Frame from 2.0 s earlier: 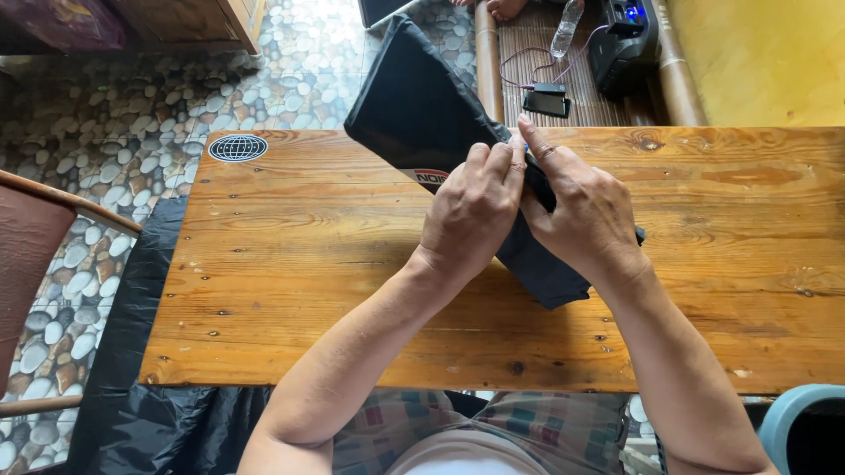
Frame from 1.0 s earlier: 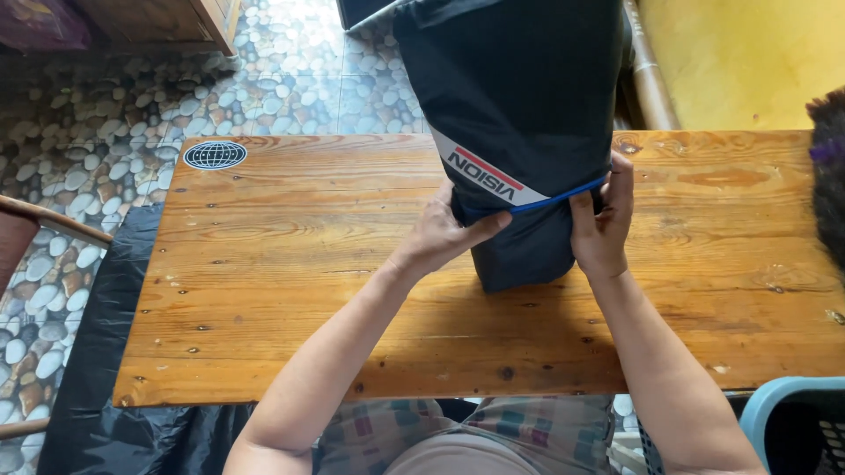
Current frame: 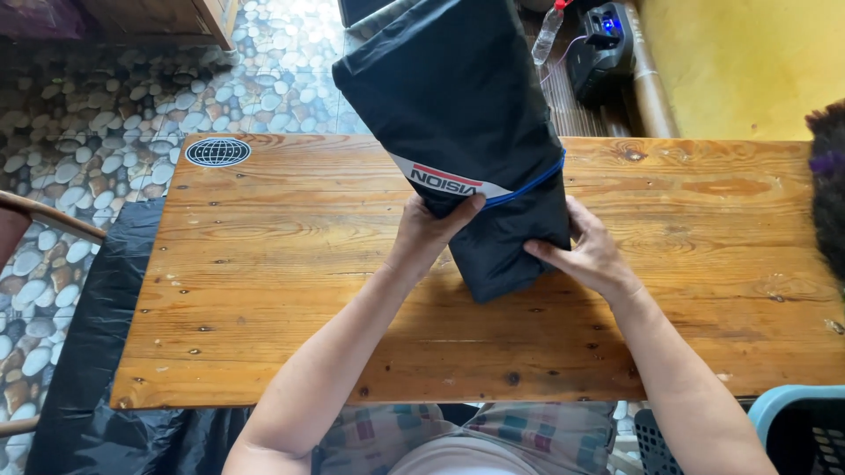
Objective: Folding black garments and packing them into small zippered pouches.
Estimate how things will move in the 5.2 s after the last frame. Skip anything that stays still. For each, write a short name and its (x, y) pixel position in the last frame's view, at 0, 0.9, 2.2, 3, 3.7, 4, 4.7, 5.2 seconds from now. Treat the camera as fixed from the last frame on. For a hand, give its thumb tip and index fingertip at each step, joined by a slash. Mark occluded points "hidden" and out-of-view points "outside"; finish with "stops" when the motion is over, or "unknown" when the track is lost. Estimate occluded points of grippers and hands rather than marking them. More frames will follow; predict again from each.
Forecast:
black pouch with blue zipper and VISION label: (459, 108) (454, 111) (456, 146) (429, 191) (496, 108) (494, 114) (491, 146) (452, 194)
folded black garment: (512, 240) (526, 241) (588, 211) (550, 247) (586, 208) (582, 213) (599, 215) (558, 243)
left hand: (487, 199)/(473, 191) (499, 202)/(472, 182) (506, 213)/(488, 205) (506, 237)/(523, 188) (510, 166)/(473, 138) (522, 175)/(479, 147) (516, 224)/(485, 193) (509, 245)/(519, 195)
right hand: (526, 251)/(539, 197) (533, 242)/(549, 200) (573, 218)/(591, 196) (537, 251)/(545, 227) (581, 196)/(594, 181) (567, 201)/(580, 186) (573, 216)/(586, 209) (536, 241)/(552, 220)

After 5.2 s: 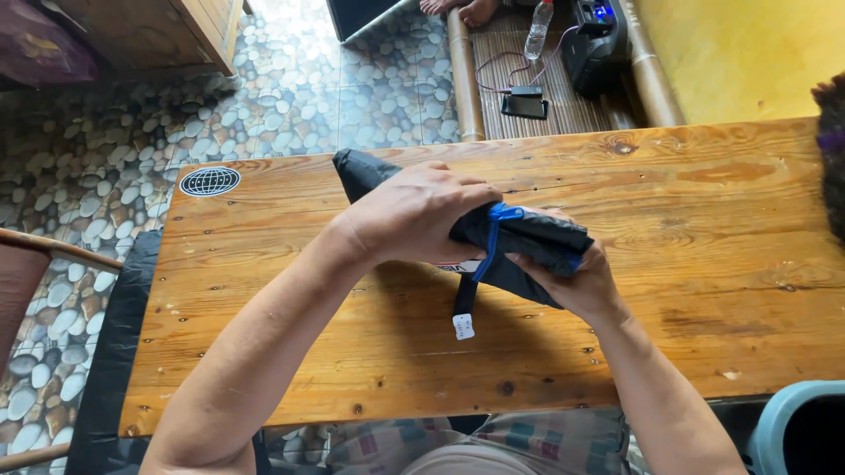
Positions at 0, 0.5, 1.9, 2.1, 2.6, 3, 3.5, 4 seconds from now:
black pouch with blue zipper and VISION label: (422, 208) (440, 168) (471, 129) (479, 130) (490, 128) (474, 127) (515, 151) (514, 155)
folded black garment: (539, 248) (562, 229) (548, 221) (560, 220) (571, 222) (549, 222) (567, 239) (563, 243)
left hand: (483, 255)/(490, 204) (520, 224)/(507, 139) (486, 177)/(465, 154) (503, 192)/(478, 160) (492, 176)/(473, 145) (476, 161)/(452, 151) (517, 205)/(493, 179) (524, 214)/(498, 185)
right hand: (517, 247)/(532, 225) (528, 229)/(540, 212) (526, 218)/(538, 194) (528, 217)/(539, 194) (535, 219)/(553, 186) (527, 225)/(544, 190) (532, 221)/(557, 214) (532, 220)/(550, 211)

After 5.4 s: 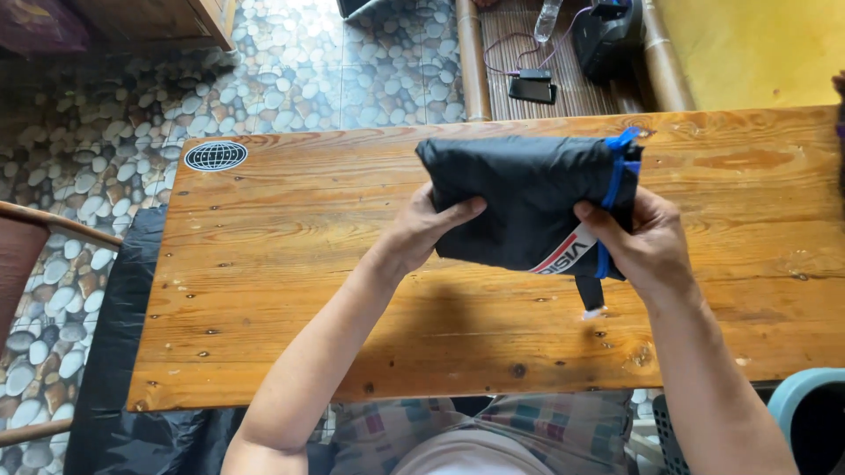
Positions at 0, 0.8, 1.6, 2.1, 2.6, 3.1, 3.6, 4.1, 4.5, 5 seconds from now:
black pouch with blue zipper and VISION label: (522, 201) (531, 256) (515, 268) (514, 266) (514, 279) (510, 286) (500, 289) (494, 287) (489, 287) (487, 285)
folded black garment: (626, 191) (553, 197) (492, 222) (552, 224) (535, 246) (528, 255) (511, 257) (505, 253) (502, 250) (492, 245)
left hand: (479, 205)/(478, 190) (533, 224)/(537, 192) (506, 244)/(499, 202) (490, 243)/(492, 218) (479, 262)/(481, 240) (476, 273)/(479, 253) (474, 276)/(475, 257) (476, 271)/(480, 253) (477, 269)/(479, 245) (471, 264)/(471, 250)
right hand: (583, 209)/(582, 194) (558, 239)/(555, 164) (507, 220)/(525, 221) (585, 302)/(606, 195) (573, 286)/(594, 230) (567, 295)/(564, 260) (521, 299)/(526, 255) (514, 298)/(514, 262) (504, 285)/(489, 256) (497, 279)/(491, 256)

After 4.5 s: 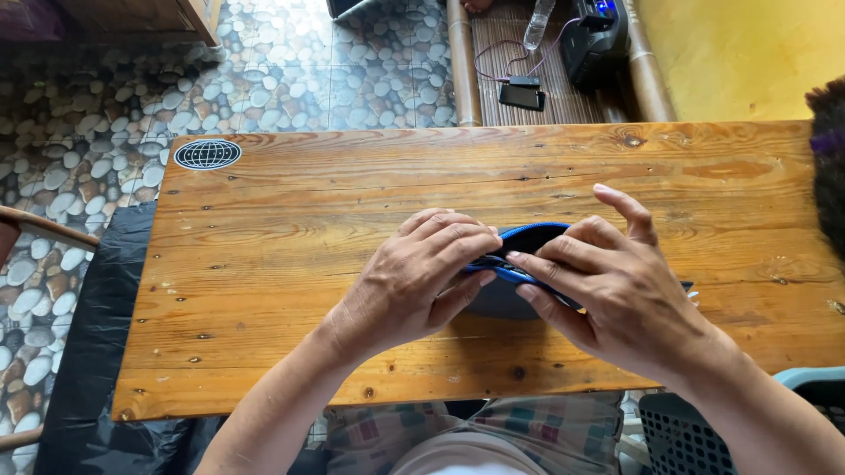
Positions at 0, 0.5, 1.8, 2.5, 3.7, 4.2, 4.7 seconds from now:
black pouch with blue zipper and VISION label: (504, 290) (500, 288) (499, 289) (495, 295) (526, 270) (530, 263) (521, 281)
left hand: (493, 271)/(495, 248) (487, 267)/(484, 252) (492, 269)/(488, 249) (491, 276)/(478, 270) (489, 300)/(477, 220) (490, 282)/(491, 245) (512, 250)/(518, 224)
right hand: (519, 288)/(503, 259) (510, 282)/(503, 259) (513, 268)/(512, 261) (497, 280)/(509, 262) (551, 243)/(552, 224) (552, 229)/(559, 217) (533, 245)/(538, 231)

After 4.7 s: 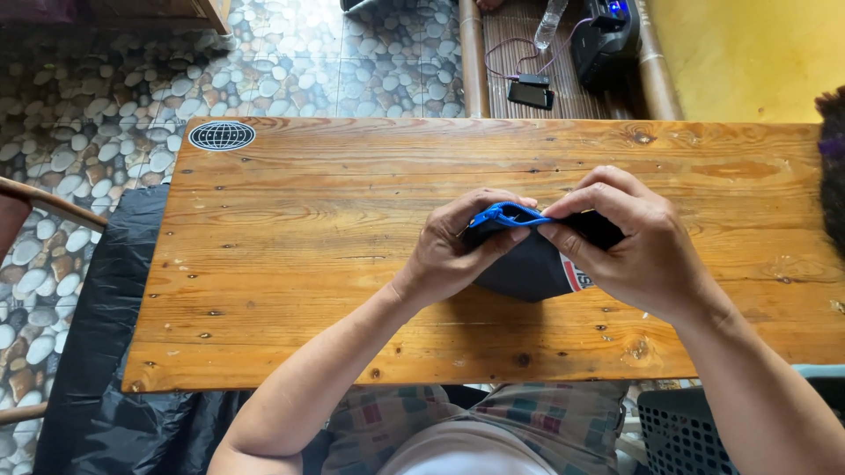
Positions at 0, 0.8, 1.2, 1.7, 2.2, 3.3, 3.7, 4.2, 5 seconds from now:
black pouch with blue zipper and VISION label: (531, 261) (515, 254) (506, 253) (509, 257) (508, 258) (533, 270) (537, 273) (539, 274) (551, 277)
folded black garment: hidden (559, 216) (548, 215) (544, 225) (538, 228) hidden hidden (567, 240) (583, 245)
left hand: (523, 231)/(530, 205) (495, 220)/(497, 210) (491, 225)/(493, 214) (493, 234)/(494, 223) (490, 233)/(491, 226) (548, 266)/(558, 242) (546, 255)/(535, 249) (542, 257)/(519, 259) (550, 257)/(529, 264)
right hand: (544, 226)/(550, 212) (593, 240)/(592, 233) (547, 259)/(561, 220) (535, 270)/(549, 243) (535, 256)/(551, 226) (546, 264)/(546, 249) (564, 271)/(551, 237) (568, 278)/(575, 243) (566, 276)/(592, 230)

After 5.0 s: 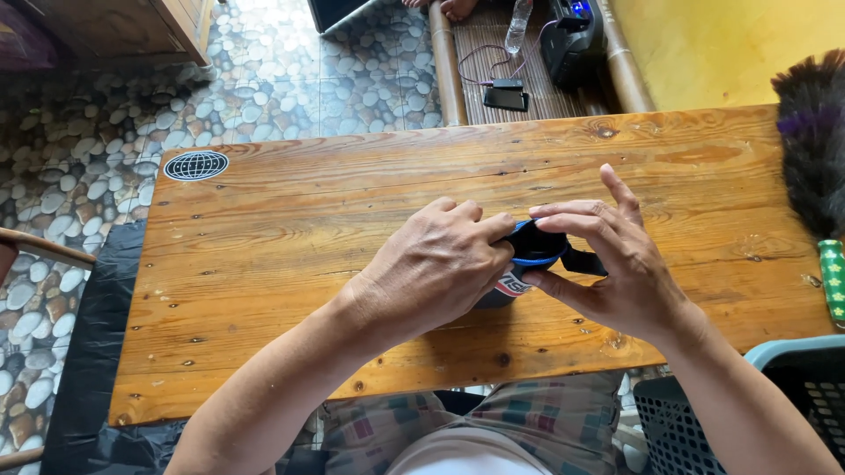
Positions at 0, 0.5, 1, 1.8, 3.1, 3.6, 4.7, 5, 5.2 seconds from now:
black pouch with blue zipper and VISION label: (510, 277) (506, 277) (510, 277) (507, 278) (477, 280) (468, 281) (453, 282) (446, 286) (445, 288)
left hand: (507, 258)/(488, 267) (495, 249)/(494, 250) (501, 252)/(491, 260) (491, 253)/(484, 267) (473, 262)/(479, 243) (458, 259)/(443, 253) (442, 263)/(420, 253) (440, 265)/(417, 258) (439, 260)/(427, 241)
right hand: (525, 276)/(541, 229) (528, 272)/(532, 248) (531, 264)/(529, 247) (527, 256)/(523, 237) (491, 263)/(490, 240) (490, 263)/(489, 245) (472, 257)/(475, 245) (458, 267)/(462, 234) (450, 258)/(455, 244)

